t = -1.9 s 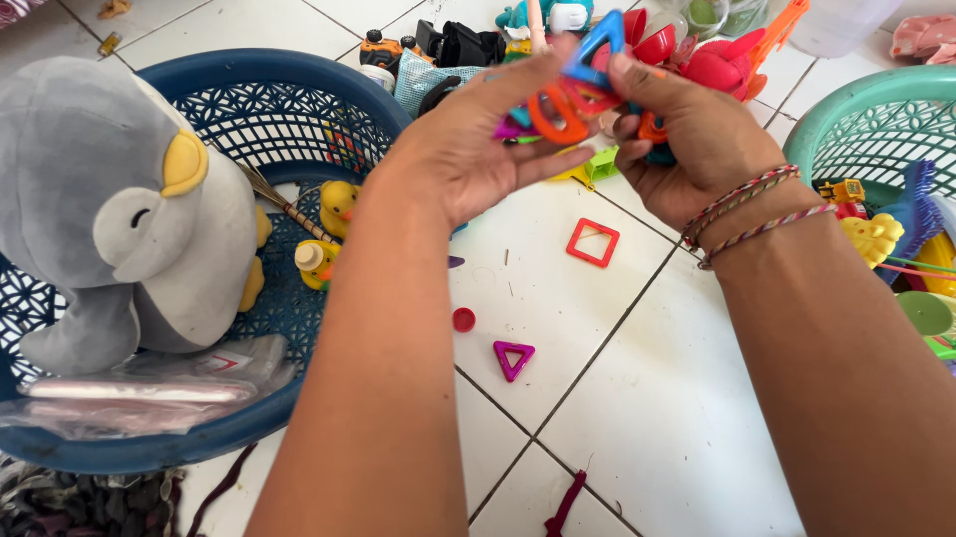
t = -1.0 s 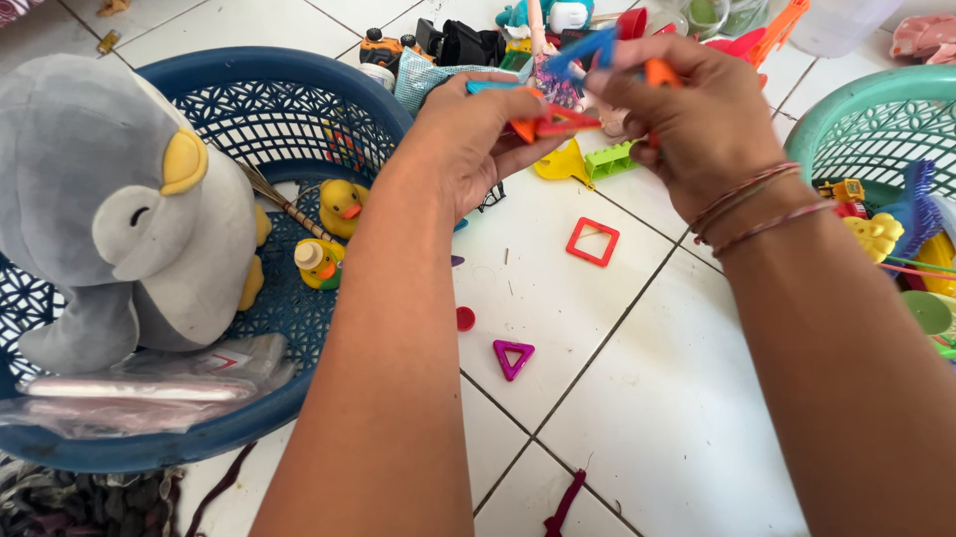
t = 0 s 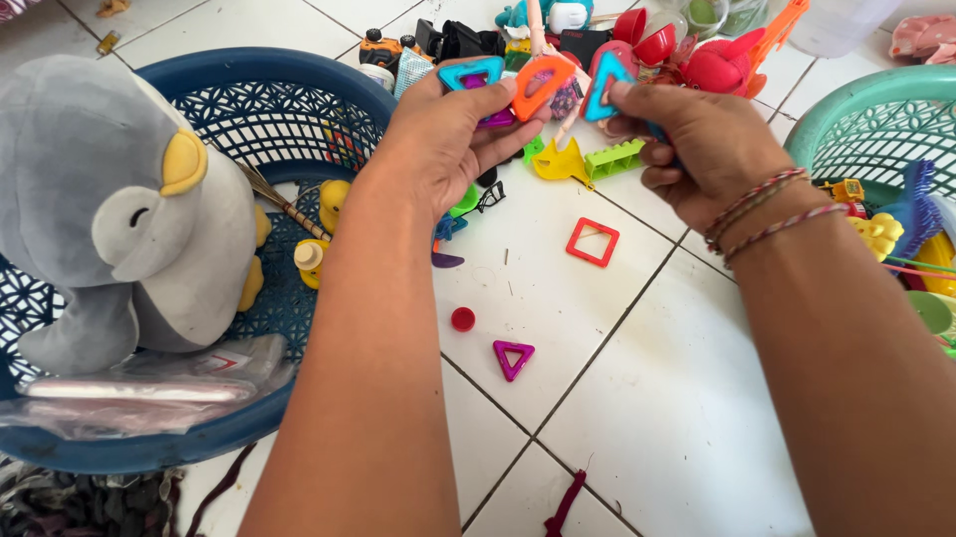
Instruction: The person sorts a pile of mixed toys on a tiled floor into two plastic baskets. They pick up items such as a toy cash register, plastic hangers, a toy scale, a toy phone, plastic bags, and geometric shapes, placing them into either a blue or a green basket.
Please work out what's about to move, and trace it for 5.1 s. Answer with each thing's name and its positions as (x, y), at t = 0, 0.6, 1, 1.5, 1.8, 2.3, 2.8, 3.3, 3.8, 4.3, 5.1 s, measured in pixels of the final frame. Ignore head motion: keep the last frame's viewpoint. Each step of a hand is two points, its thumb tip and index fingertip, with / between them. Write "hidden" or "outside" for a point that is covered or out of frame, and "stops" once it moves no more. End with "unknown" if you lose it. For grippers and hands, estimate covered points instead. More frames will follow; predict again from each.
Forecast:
stack of triangle magnetic tiles, light blue on top: (605, 87) (540, 107) (555, 132) (576, 118) (557, 115) (540, 66) (558, 98) (603, 60) (563, 123) (551, 142) (518, 151)
orange semicircle magnetic tile: (541, 87) (590, 215) hidden hidden hidden hidden hidden hidden hidden hidden hidden
orange semicircle magnetic tile: hidden hidden hidden hidden hidden (610, 135) (635, 149) (620, 157) (605, 163) (590, 170) (567, 174)
blue rectangle magnetic tile: hidden hidden hidden hidden hidden hidden (648, 162) (609, 133) (601, 162) (594, 187) (595, 193)
purple semicircle magnetic tile: (496, 116) (538, 152) (574, 167) (614, 185) stops
left hand: (512, 81)/(510, 69) (522, 88)/(560, 120) (543, 112)/(565, 134) (519, 98)/(545, 148) (554, 65)/(576, 83) (569, 51)/(541, 48) (565, 86)/(552, 77) (596, 44)/(571, 68) (498, 48)/(540, 105) (537, 104)/(540, 96) (502, 161)/(498, 159)
right hand: (622, 90)/(623, 104) (579, 126)/(564, 115) (566, 133)/(557, 144) (595, 114)/(591, 121) (570, 115)/(583, 117) (623, 51)/(553, 112) (589, 116)/(582, 87) (578, 92)/(572, 91) (549, 144)/(543, 107) (572, 91)/(550, 145) (552, 156)/(527, 150)

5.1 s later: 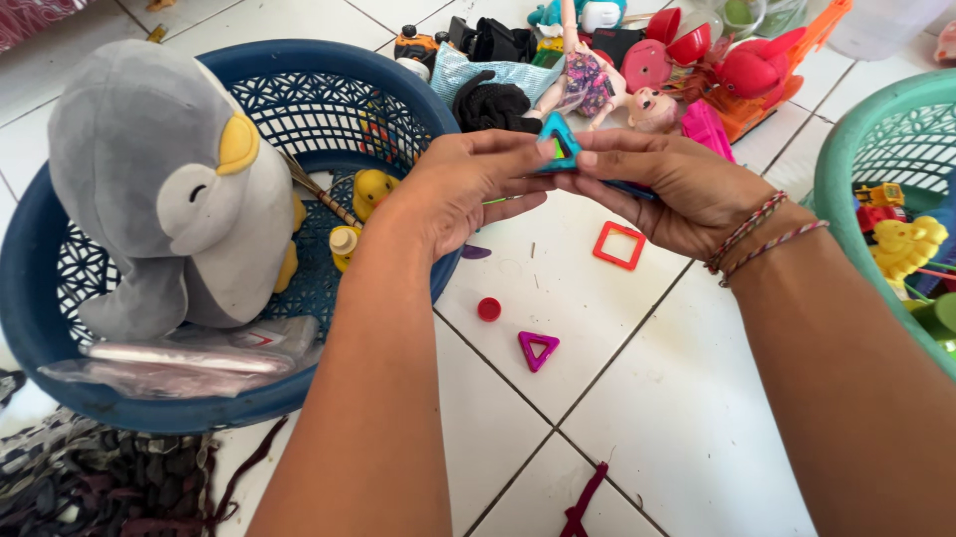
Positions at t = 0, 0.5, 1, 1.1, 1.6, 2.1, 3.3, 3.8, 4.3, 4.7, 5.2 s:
stack of triangle magnetic tiles, light blue on top: (557, 145) (345, 239) (336, 308) (344, 312) stops
orange semicircle magnetic tile: (605, 168) (592, 170) (572, 187) (575, 184) (600, 155) (571, 173) (525, 238) (541, 237) (549, 254) (545, 234) (541, 241)
blue rectangle magnetic tile: (633, 188) (600, 184) (590, 205) (591, 205) (613, 171) (633, 161) (588, 314) stops
purple semicircle magnetic tile: (648, 182) (648, 182) (648, 182) (648, 182) (648, 182) (648, 182) (648, 182) (639, 230) (651, 247) (558, 239) (553, 243)
red square magnetic tile: (618, 245) (618, 245) (618, 245) (618, 245) (618, 245) (618, 245) (618, 245) (619, 266) (619, 312) stops
left hand: (542, 154)/(536, 152) (341, 244)/(344, 245) (333, 267)/(319, 278) (327, 189)/(306, 193) (605, 139)/(607, 143) (572, 161)/(581, 163) (508, 212)/(535, 219) (525, 216)/(548, 217) (530, 229)/(561, 229) (539, 226)/(556, 221) (536, 220)/(557, 219)
right hand: (593, 150)/(566, 144) (563, 142)/(550, 133) (571, 160)/(549, 149) (581, 166)/(561, 142) (630, 149)/(617, 139) (659, 154)/(650, 140) (610, 203)/(629, 174) (620, 252)/(647, 229) (643, 266)/(659, 259) (561, 246)/(558, 233) (555, 249)/(556, 227)

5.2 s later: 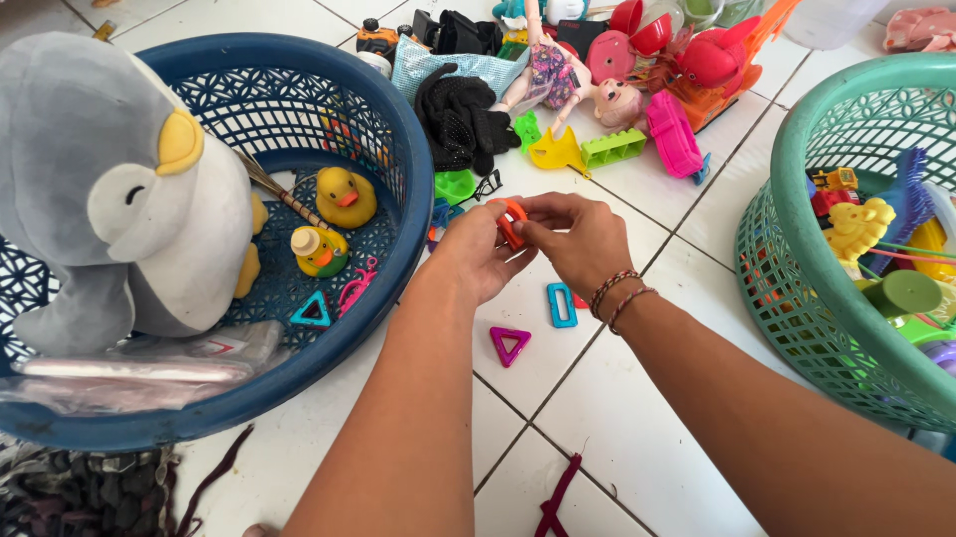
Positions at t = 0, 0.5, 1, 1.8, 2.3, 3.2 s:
orange semicircle magnetic tile: (511, 224) (502, 247) (493, 270) hidden hidden (473, 103)
purple triangle magnetic tile: (508, 345) (508, 345) (532, 243) (457, 118) (444, 109) (484, 105)
left hand: (505, 203)/(527, 201) (469, 236)/(473, 233) (497, 237)/(513, 252) (302, 267)/(286, 273) (331, 319)/(292, 299) (347, 286)/(349, 291)
right hand: (524, 231)/(525, 209) (506, 311)/(509, 284) (538, 250)/(530, 239) (476, 111)/(466, 108) (460, 100)/(451, 100) (492, 94)/(488, 99)

